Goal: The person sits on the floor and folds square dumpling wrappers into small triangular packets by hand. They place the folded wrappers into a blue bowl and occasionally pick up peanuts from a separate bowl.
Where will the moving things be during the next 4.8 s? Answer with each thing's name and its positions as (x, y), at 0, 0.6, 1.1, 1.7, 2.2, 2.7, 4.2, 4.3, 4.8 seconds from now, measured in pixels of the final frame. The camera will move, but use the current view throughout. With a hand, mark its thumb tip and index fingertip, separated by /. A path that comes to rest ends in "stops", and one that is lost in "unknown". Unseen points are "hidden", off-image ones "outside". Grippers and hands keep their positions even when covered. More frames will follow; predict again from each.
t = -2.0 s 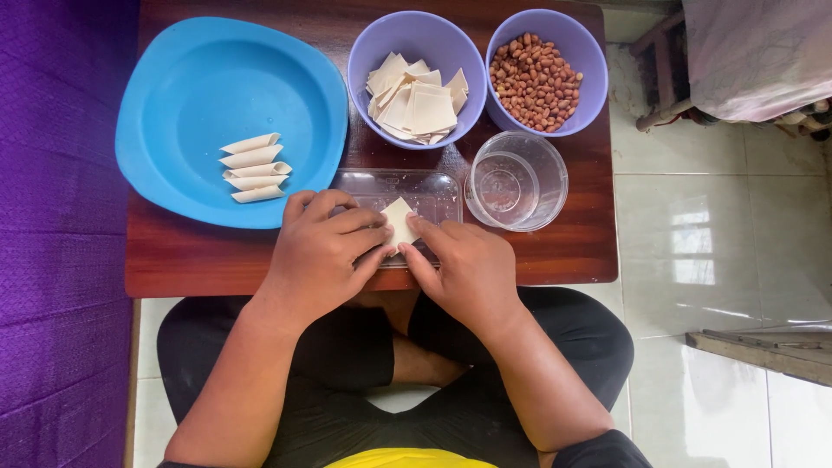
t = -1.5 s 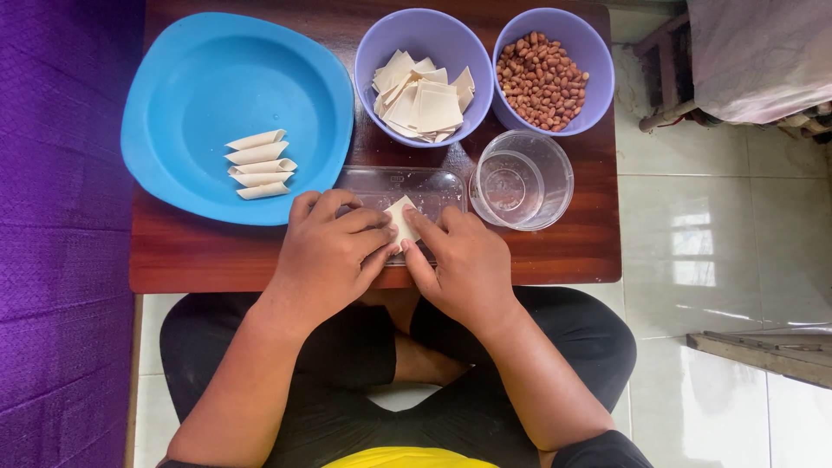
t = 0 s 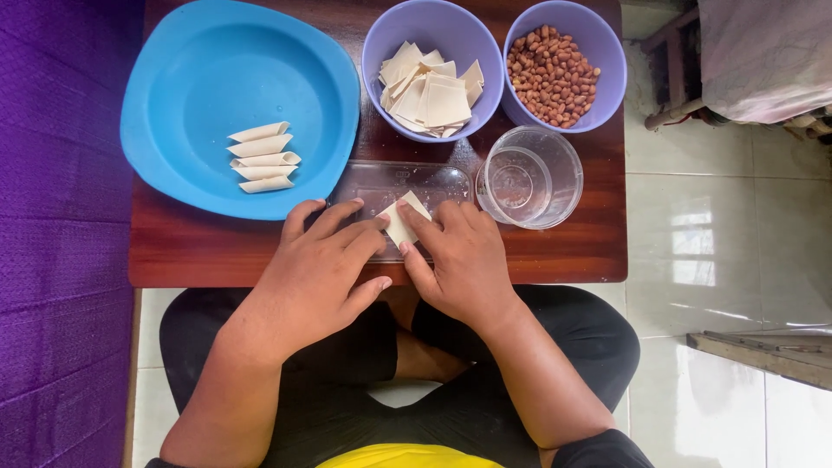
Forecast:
square dumpling wrapper: (404, 220) (408, 219) (409, 222) (406, 221) (405, 221) (408, 219) (412, 210) (414, 211) (420, 214)
left hand: (381, 280)/(376, 255) (379, 275)/(374, 256) (378, 272)/(373, 259) (380, 266)/(374, 257) (379, 261)/(378, 252) (386, 255)/(400, 221) (406, 229)/(401, 210) (408, 232)/(405, 210) (413, 240)/(411, 206)
right hand: (407, 246)/(401, 204) (403, 254)/(395, 212) (415, 251)/(412, 223) (415, 239)/(425, 218) (411, 242)/(421, 213) (414, 242)/(420, 220) (420, 228)/(424, 218) (420, 229)/(426, 220) (427, 226)/(434, 217)

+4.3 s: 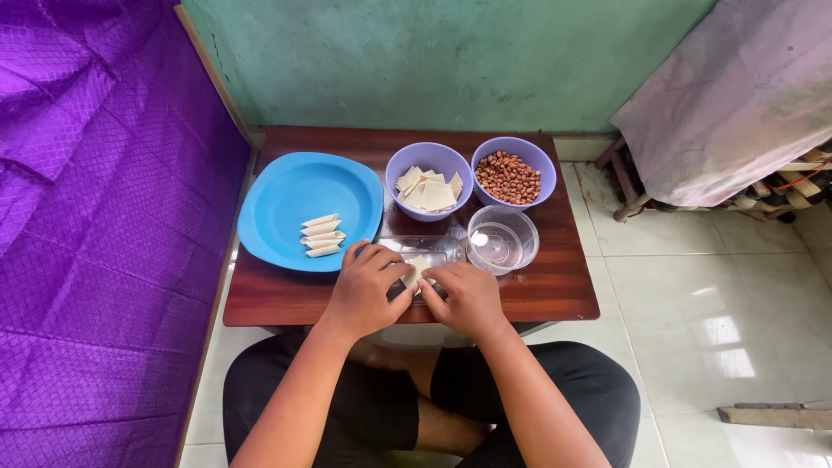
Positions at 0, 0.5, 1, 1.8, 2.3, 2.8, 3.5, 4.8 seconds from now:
left hand: (414, 286)/(412, 271) (419, 295)/(416, 270) (420, 295)/(419, 262) (426, 313)/(422, 266) (421, 310)/(419, 268) (421, 296)/(420, 265) (419, 298)/(418, 270) (492, 195)/(492, 198)
right hand: (422, 283)/(426, 276) (427, 280)/(432, 275) (433, 289)/(438, 287) (442, 292)/(441, 280) (440, 292)/(442, 280) (435, 281)/(443, 275) (433, 288)/(436, 276) (533, 193)/(527, 193)

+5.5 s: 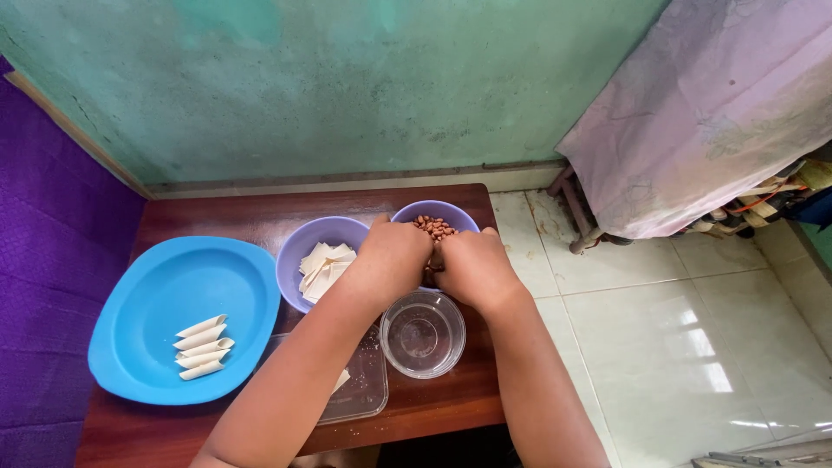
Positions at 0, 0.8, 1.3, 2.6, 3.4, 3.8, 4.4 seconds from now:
pinch of peanuts: hidden hidden hidden (421, 262) (424, 267) (424, 266) (398, 289)
left hand: (413, 258)/(416, 260) (407, 257)/(408, 254) (415, 264)/(424, 238) (414, 264)/(406, 262) (418, 266)/(413, 258) (415, 265)/(411, 256) (378, 317)/(384, 299)
right hand: (436, 273)/(440, 272) (436, 276)/(439, 270) (436, 267)/(435, 259) (419, 265)/(430, 261) (418, 271)/(429, 265) (417, 270)/(428, 264) (402, 287)/(402, 291)

